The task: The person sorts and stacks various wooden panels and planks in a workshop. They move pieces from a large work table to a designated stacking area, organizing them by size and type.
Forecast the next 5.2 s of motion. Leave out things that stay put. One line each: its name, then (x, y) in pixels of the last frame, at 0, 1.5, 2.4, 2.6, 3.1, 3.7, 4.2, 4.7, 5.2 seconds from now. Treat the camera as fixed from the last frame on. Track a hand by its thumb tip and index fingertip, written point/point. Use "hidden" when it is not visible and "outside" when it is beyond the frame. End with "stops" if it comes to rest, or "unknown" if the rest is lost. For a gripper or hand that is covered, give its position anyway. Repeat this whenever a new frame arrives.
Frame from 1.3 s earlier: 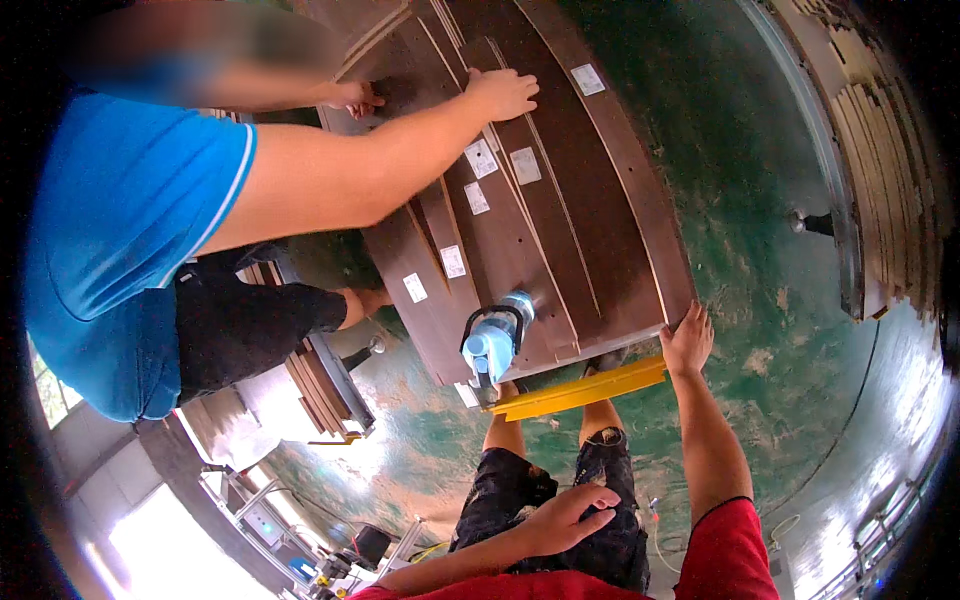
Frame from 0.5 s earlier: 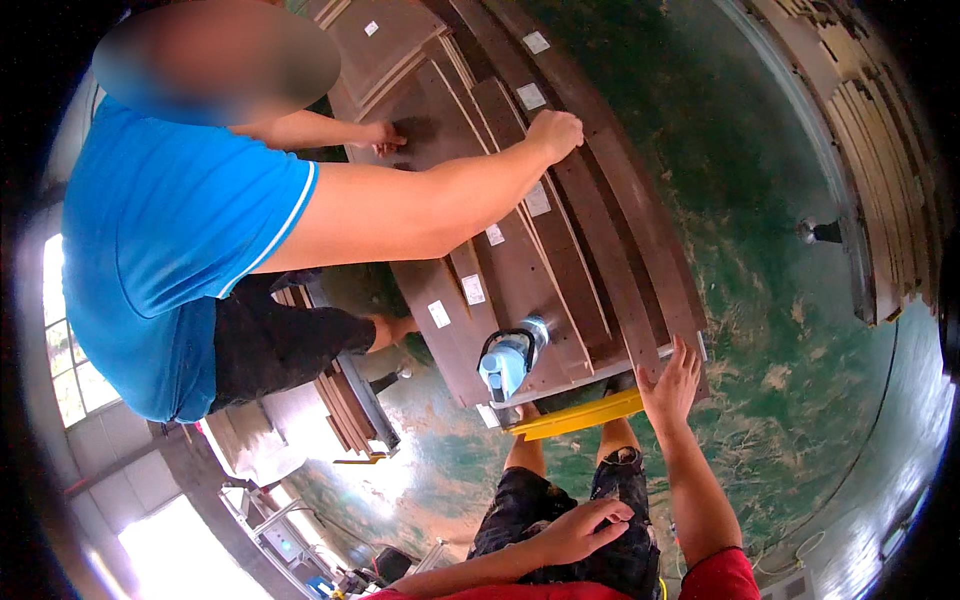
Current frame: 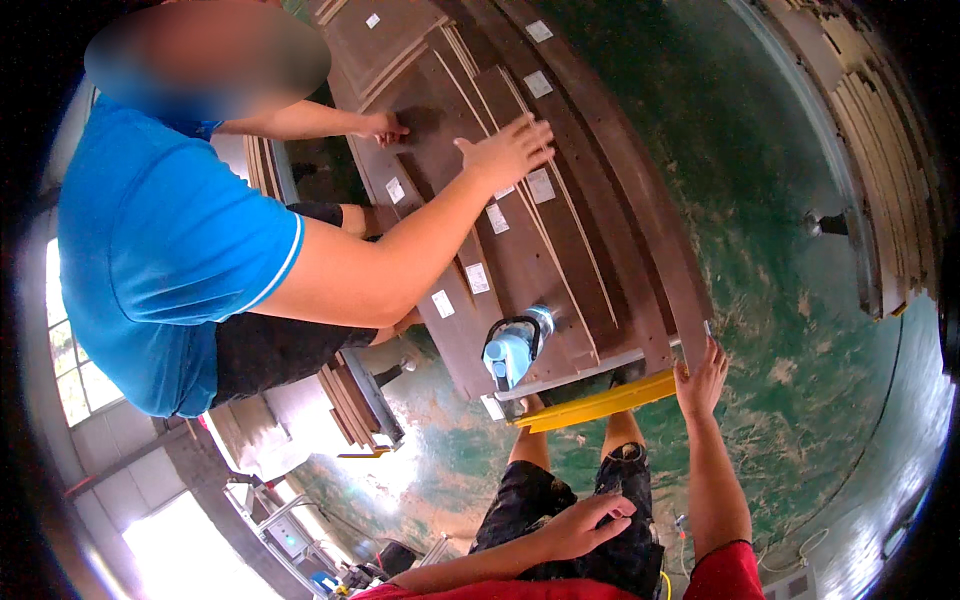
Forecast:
light blue water bottle: (516, 346) (516, 346) (516, 346) (516, 346) (517, 358) (572, 451) (786, 519) (861, 483) (915, 336)
left hand: (626, 523)/(628, 512) (623, 527)/(626, 514) (598, 520)/(600, 508) (591, 521)/(594, 511) (560, 536)/(565, 523) (538, 553)/(545, 542) (541, 556)/(539, 536) (474, 471)/(474, 467) (534, 545)/(533, 534)
right hand: (681, 367)/(711, 340) (685, 340)/(699, 348) (681, 356)/(683, 355) (581, 380)/(602, 349) (519, 377)/(533, 326) (555, 471)/(597, 431) (763, 521)/(799, 502) (874, 476)/(871, 471) (913, 332)/(915, 339)

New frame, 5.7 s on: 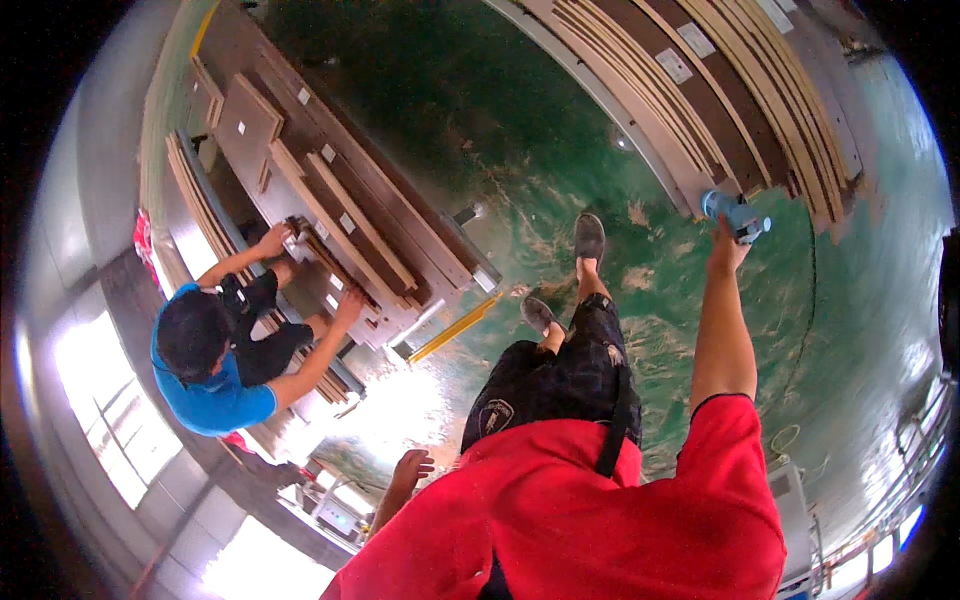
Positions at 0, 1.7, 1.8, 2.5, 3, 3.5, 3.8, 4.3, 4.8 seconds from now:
narrow brown panel with white label: hidden hidden hidden (406, 571) (406, 571) (405, 570) (401, 572) (389, 560) (382, 563)
left hand: (424, 456)/(427, 454) (484, 482)/(493, 478) (479, 483)/(489, 479) (387, 527)/(390, 523) (383, 557)/(388, 556) (389, 550)/(396, 553) (387, 552)/(396, 554) (383, 549)/(387, 545) (375, 554)/(380, 552)
right hand: (722, 216)/(744, 220) (402, 341)/(406, 336) (373, 358)/(376, 353) (351, 427)/(353, 422) (352, 512)/(353, 509) (391, 550)/(393, 551) (386, 552)/(390, 553) (366, 543)/(373, 545) (355, 540)/(359, 541)

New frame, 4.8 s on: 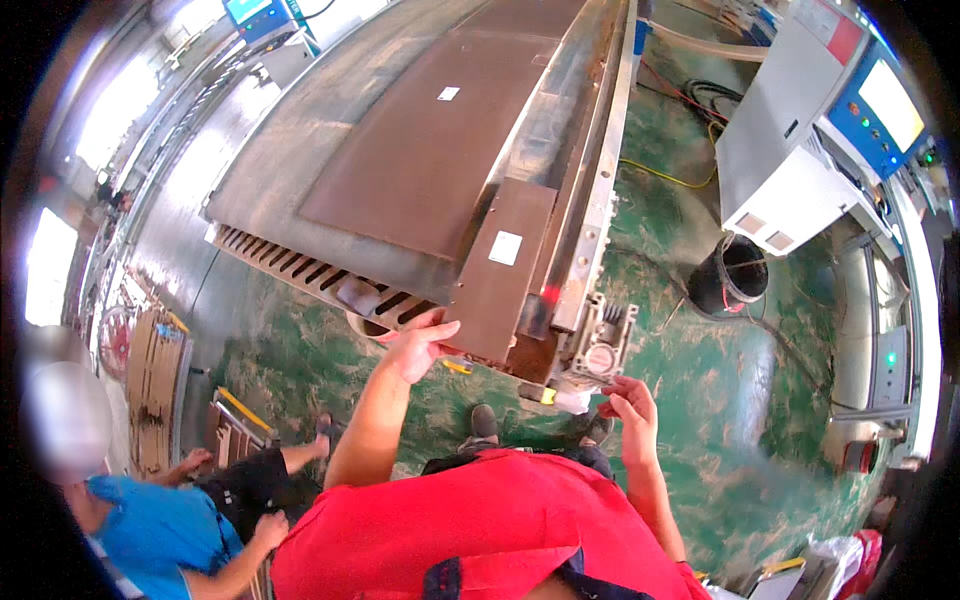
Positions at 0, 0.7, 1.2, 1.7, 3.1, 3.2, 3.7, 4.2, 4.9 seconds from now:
narrow brown panel with white label: (499, 267) (454, 300) (438, 456) (388, 538) (270, 492) (258, 490) (244, 512) (251, 516) (251, 516)
left hand: (454, 323)/(464, 314) (479, 406)/(472, 381) (440, 542)/(432, 520) (401, 566)/(406, 566) outside outside/(399, 599) (364, 586)/(375, 581) (345, 574)/(357, 568) (434, 572)/(443, 565)
right hand: (615, 400)/(614, 383) (708, 368)/(700, 356) (566, 461)/(554, 449) (428, 513)/(423, 509) (251, 501)/(255, 497) (241, 498)/(244, 496) (228, 513)/(231, 510) (243, 500)/(244, 495) (307, 493)/(309, 486)

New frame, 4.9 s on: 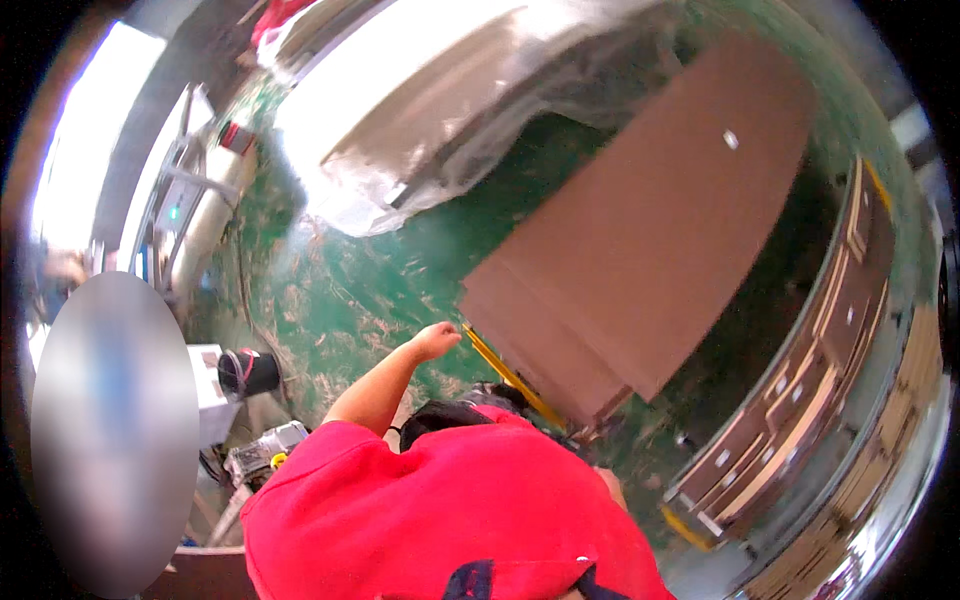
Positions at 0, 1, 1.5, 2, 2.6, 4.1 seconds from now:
left hand: (460, 337)/(455, 337) (475, 319)/(471, 318) (471, 312)/(469, 315) (406, 499)/(417, 504) (373, 482)/(392, 482) (239, 500)/(240, 513)
right hand: (592, 466)/(590, 469) (576, 363)/(581, 368) (611, 370)/(613, 375) (565, 336)/(568, 336) (472, 355)/(477, 354) (292, 321)/(298, 321)

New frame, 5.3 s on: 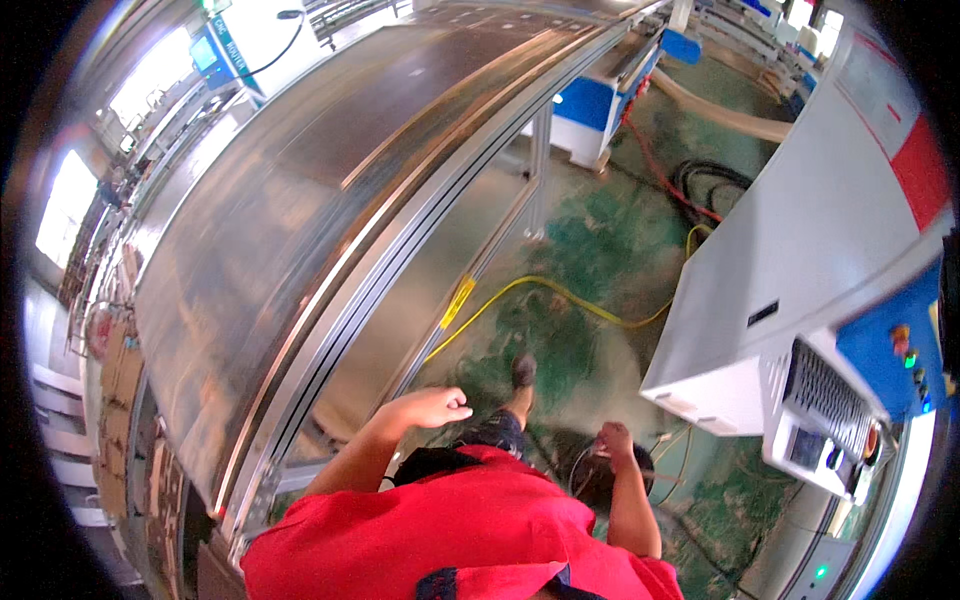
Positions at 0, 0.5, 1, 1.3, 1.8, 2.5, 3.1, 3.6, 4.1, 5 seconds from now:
small brown labeled planks: hidden (572, 25) (572, 25) (572, 25) (572, 25) (569, 30) (554, 20) (551, 26) (552, 23) (539, 39)
left hand: (469, 413)/(461, 402) (607, 191)/(602, 192) (597, 111)/(595, 118) (602, 65)/(603, 69) (586, 36)/(585, 38) (579, 39)/(578, 44) (581, 41)/(580, 45) (583, 72)/(582, 78) (627, 233)/(626, 238) (563, 207)/(564, 210)
right hand: (606, 426)/(604, 425) (651, 376)/(646, 379) (683, 193)/(682, 196) (648, 109)/(646, 110) (604, 40)/(602, 38) (580, 34)/(556, 26) (567, 24)/(548, 13) (562, 28)/(540, 21) (564, 26)/(539, 23) (547, 38)/(532, 35)

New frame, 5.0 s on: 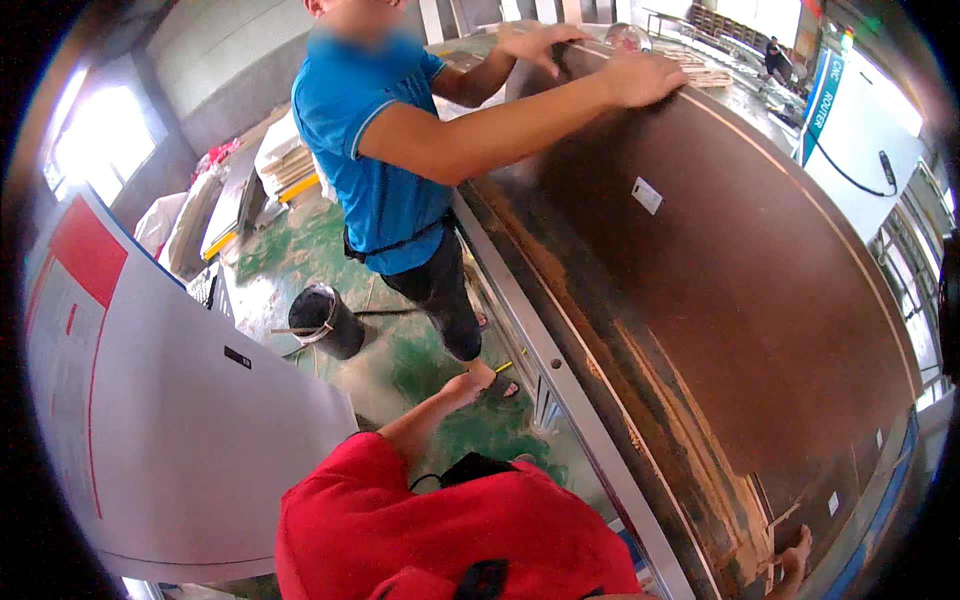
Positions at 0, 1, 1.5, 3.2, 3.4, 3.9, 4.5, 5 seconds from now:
small brown labeled planks: (787, 537) (781, 532) (779, 540) (783, 560) (790, 547) (802, 538) (743, 454) (680, 422)
left hand: (480, 395)/(480, 397) (507, 429)/(500, 430) (501, 435)/(497, 438) (508, 451)/(508, 449) (512, 458)/(512, 455) (561, 489)/(559, 490) (728, 446)/(737, 443) (672, 386)/(685, 392)
right hand: (781, 550)/(800, 526) (763, 559)/(801, 524) (763, 565)/(804, 528) (774, 579)/(799, 566) (784, 559)/(807, 547) (795, 560)/(823, 541) (744, 464)/(769, 437) (776, 479)/(798, 489)

